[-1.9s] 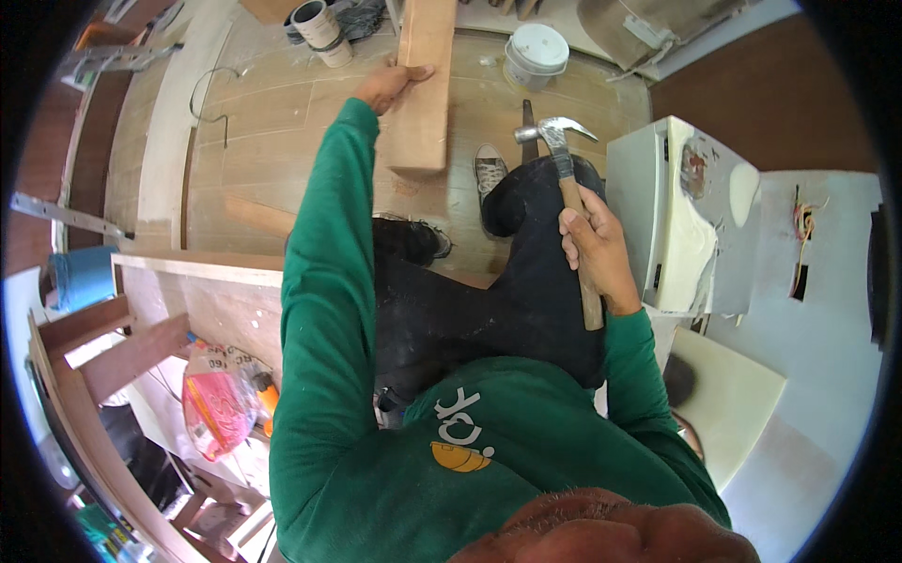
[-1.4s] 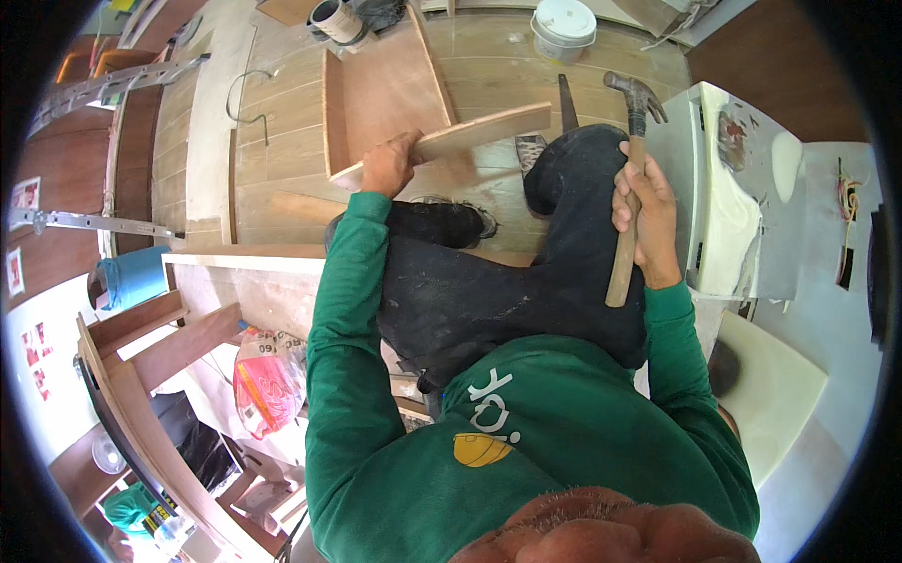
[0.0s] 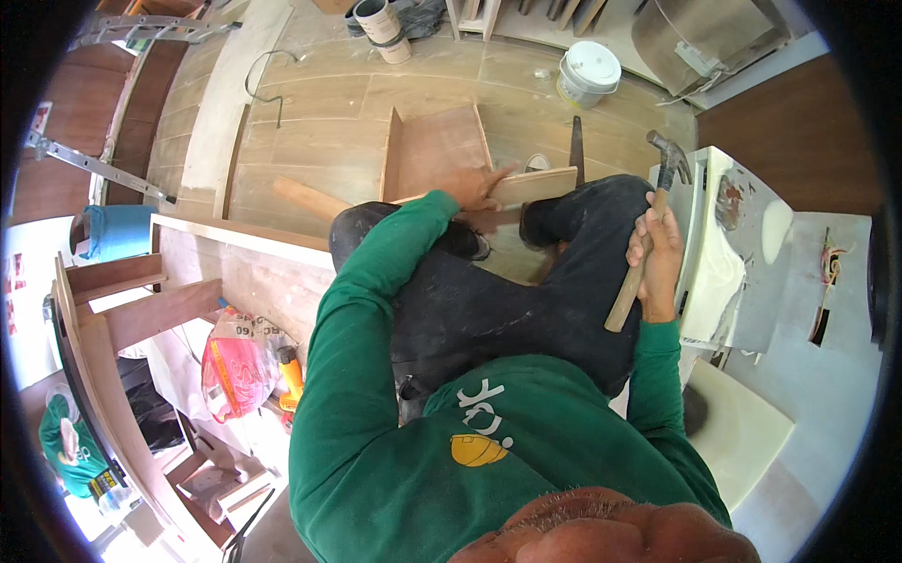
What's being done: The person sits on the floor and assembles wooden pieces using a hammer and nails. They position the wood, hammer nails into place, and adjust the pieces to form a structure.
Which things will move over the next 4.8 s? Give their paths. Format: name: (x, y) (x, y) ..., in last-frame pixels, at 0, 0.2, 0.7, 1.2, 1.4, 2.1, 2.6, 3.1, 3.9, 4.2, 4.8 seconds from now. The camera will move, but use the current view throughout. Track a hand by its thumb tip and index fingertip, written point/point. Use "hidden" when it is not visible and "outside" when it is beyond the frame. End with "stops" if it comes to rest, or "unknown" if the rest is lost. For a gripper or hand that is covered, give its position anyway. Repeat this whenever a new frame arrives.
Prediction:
claw hammer with wooden handle: (655, 211) (657, 214) (649, 211) (652, 219) (642, 220) (505, 75) (546, 104) (541, 112) (520, 131) (518, 122) (523, 127)
partly built wooden drawer: (451, 159) (456, 149) (435, 84) (461, 119) (462, 128) (427, 134) (450, 147) (449, 145) (463, 150) (461, 143) (456, 134)
left hand: (493, 203)/(505, 165) (503, 179)/(500, 166) (389, 74)/(379, 72) (395, 127)/(405, 130) (401, 142)/(413, 145) (396, 166)/(381, 155) (333, 428)/(333, 427) (372, 420)/(372, 423) (366, 416)/(357, 417) (342, 417)/(335, 417) (391, 144)/(389, 138)
right hand: (653, 210)/(648, 194) (649, 209)/(644, 193) (646, 208)/(642, 192) (643, 209)/(640, 197) (631, 211)/(632, 198) (500, 85)/(498, 67) (536, 116)/(539, 96) (528, 114)/(527, 90) (519, 142)/(522, 116) (518, 132)/(522, 105) (517, 128)/(524, 100)

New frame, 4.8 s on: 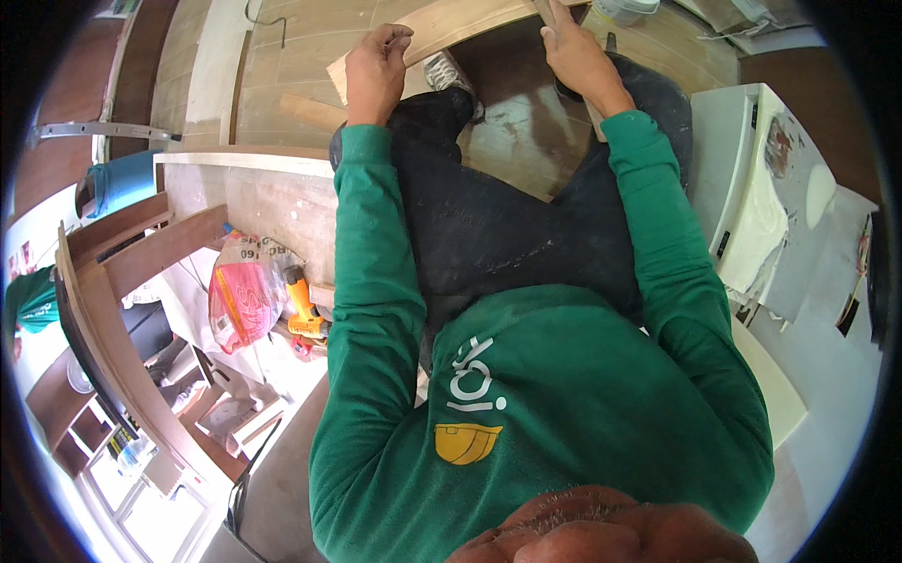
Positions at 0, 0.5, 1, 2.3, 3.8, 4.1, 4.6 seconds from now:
claw hammer with wooden handle: (557, 28) (560, 42) (564, 52) (569, 73) (567, 76) (574, 77) (579, 81)
partly built wooden drawer: (479, 31) (475, 34) (474, 43) (478, 26) (508, 65) (521, 71) (525, 73)
left hand: (403, 39)/(402, 34) (430, 35)/(427, 25) (422, 32)/(414, 14) (384, 12)/(380, 14) (474, 64)/(469, 64) (479, 60)/(477, 59) (459, 26)/(461, 11)
right hand: (550, 28)/(558, 1) (548, 29)/outside (550, 28)/(558, 1) (547, 72)/(560, 84) (540, 93)/(555, 83) (546, 94)/(562, 85) (555, 86)/(571, 88)

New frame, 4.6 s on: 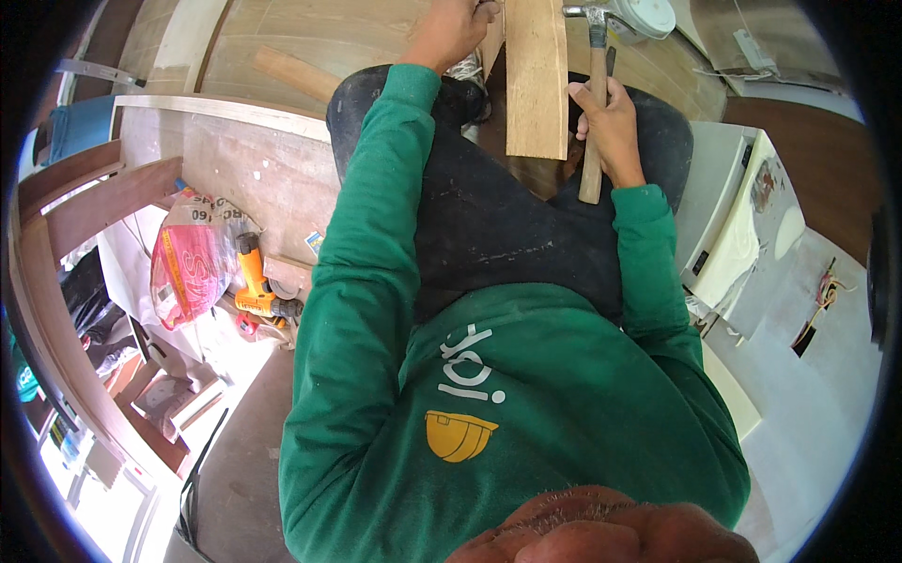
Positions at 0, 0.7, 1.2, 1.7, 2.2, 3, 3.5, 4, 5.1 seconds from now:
claw hammer with wooden handle: (598, 87) (632, 114) (621, 116) (618, 120) (618, 120) (598, 94) (579, 92) (622, 85) (607, 75)
partly built wooden drawer: (533, 68) (533, 57) (533, 57) (533, 57) (533, 57) (533, 57) (533, 57) (542, 51) (536, 45)
left hand: (496, 4)/outside (505, 28)/(510, 28) (510, 31)/(512, 34) (515, 39)/(520, 39) (512, 38)/(517, 37) (509, 39)/(518, 35) (507, 43)/(516, 32) (543, 79)/(503, 65) (536, 74)/(508, 54)
right hand: (574, 86)/(586, 92) (614, 117)/(616, 124) (611, 137)/(616, 143) (607, 139)/(608, 145) (608, 139)/(608, 144) (594, 120)/(606, 103) (583, 120)/(595, 103) (608, 93)/(608, 98) (589, 85)/(592, 90)

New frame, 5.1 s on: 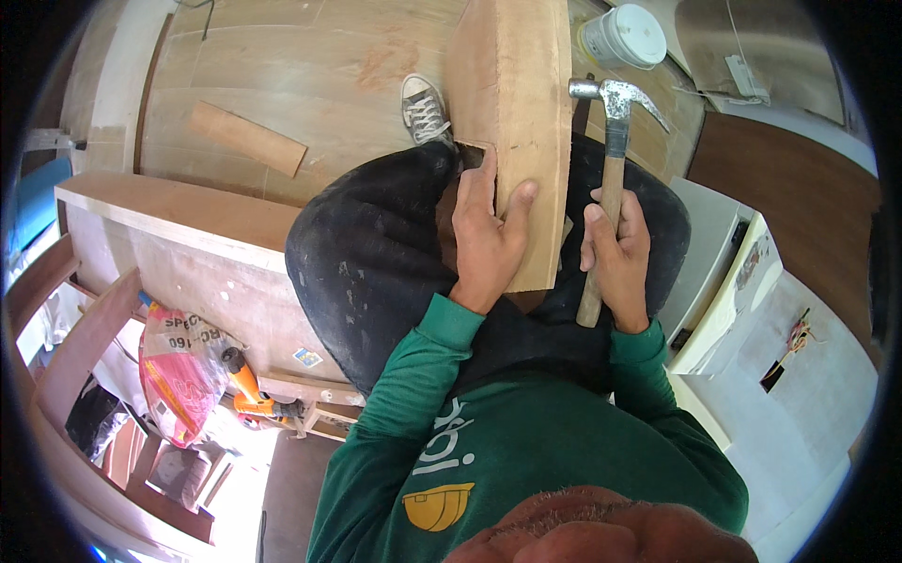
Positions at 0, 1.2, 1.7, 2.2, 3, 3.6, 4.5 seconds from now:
claw hammer with wooden handle: (612, 186) (599, 213) (591, 214) (576, 210) (558, 208) (638, 214) (680, 224)
partly built wooden drawer: (521, 120) (522, 118) (519, 115) (520, 105) (517, 103) (516, 184) (516, 184)
left hand: (530, 187)/(493, 151) (534, 182)/(496, 148) (533, 182)/(496, 148) (532, 182)/(493, 144) (528, 174)/(490, 139) (477, 228)/(431, 177) (333, 412)/(330, 409)
right hand: (592, 206)/(591, 198) (594, 260)/(618, 201) (584, 259)/(599, 203) (578, 260)/(595, 202) (567, 256)/(586, 200) (621, 248)/(648, 202) (670, 223)/(668, 205)

